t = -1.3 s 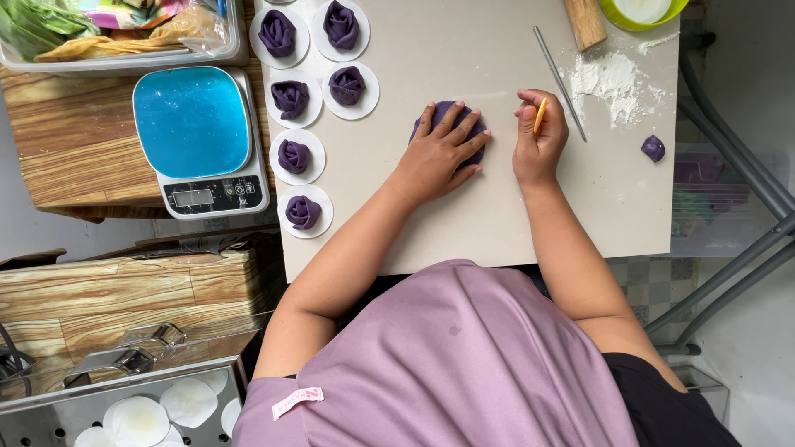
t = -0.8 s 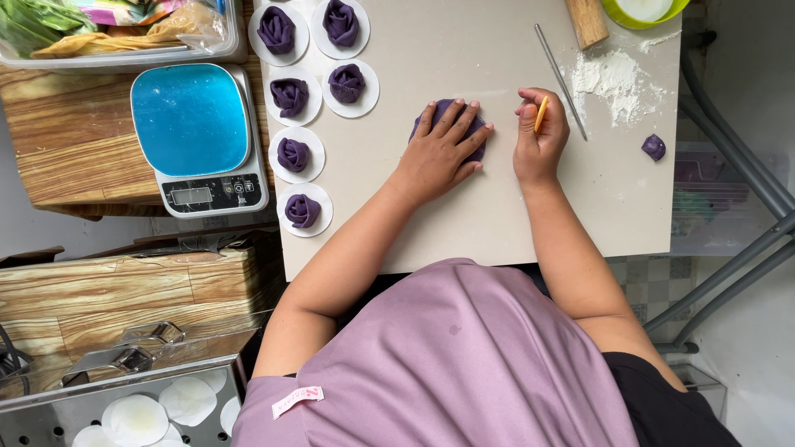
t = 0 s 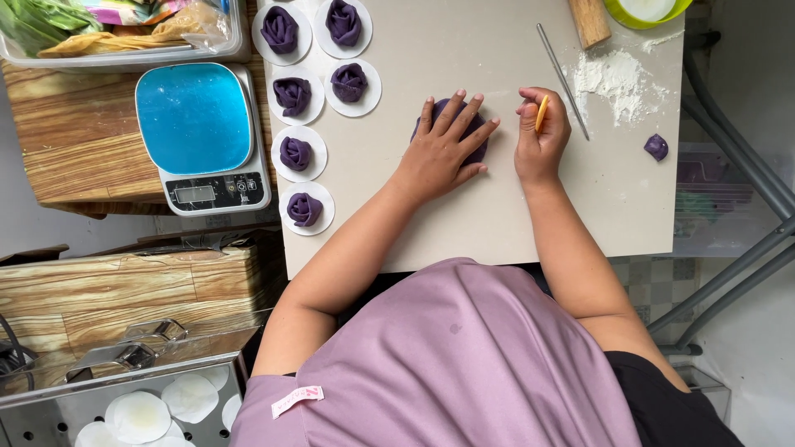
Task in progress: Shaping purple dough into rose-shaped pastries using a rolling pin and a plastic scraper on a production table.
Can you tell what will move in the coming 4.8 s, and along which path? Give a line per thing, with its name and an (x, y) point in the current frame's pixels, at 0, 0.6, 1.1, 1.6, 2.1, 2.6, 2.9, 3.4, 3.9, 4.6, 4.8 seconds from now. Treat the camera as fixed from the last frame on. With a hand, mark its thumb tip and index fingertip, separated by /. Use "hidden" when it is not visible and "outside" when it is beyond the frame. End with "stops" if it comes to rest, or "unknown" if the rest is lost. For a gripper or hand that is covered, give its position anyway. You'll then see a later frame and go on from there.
yellow plastic scraper: (542, 113) (542, 113) (544, 111) (554, 116) (534, 138) (533, 140) (543, 107) (546, 99) stops
left hand: (489, 166)/(494, 125) (484, 157)/(490, 129) (478, 153)/(472, 149) (490, 168)/(498, 119) (492, 158)/(492, 127) (430, 90)/(443, 80) (434, 98)/(453, 73) (486, 152)/(487, 114) (490, 152)/(485, 108) (484, 152)/(495, 132) (484, 148)/(494, 131)
right hand: (533, 105)/(522, 93) (534, 105)/(523, 93) (532, 105)/(522, 94) (542, 110)/(538, 97) (521, 128)/(543, 110) (544, 131)/(506, 129) (546, 111)/(523, 90) (553, 99)/(531, 81) (548, 95)/(527, 80) stops

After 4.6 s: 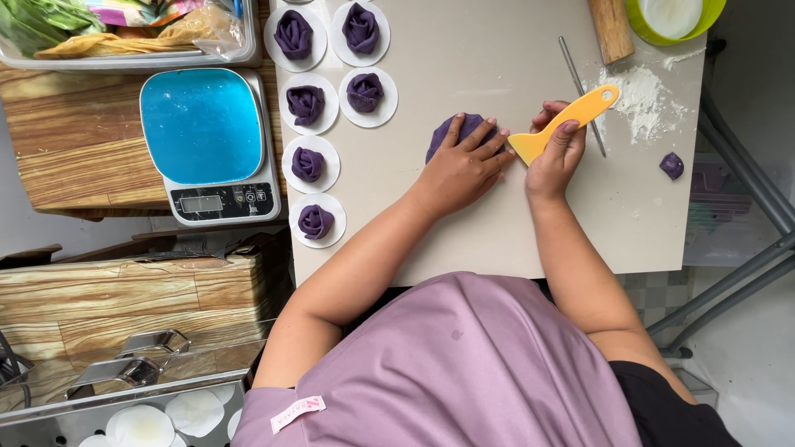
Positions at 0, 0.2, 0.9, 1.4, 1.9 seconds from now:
left hand: (501, 172)/(513, 153) (500, 169)/(511, 151) (500, 167)/(506, 151) (503, 171)/(506, 144) (504, 174)/(507, 137)

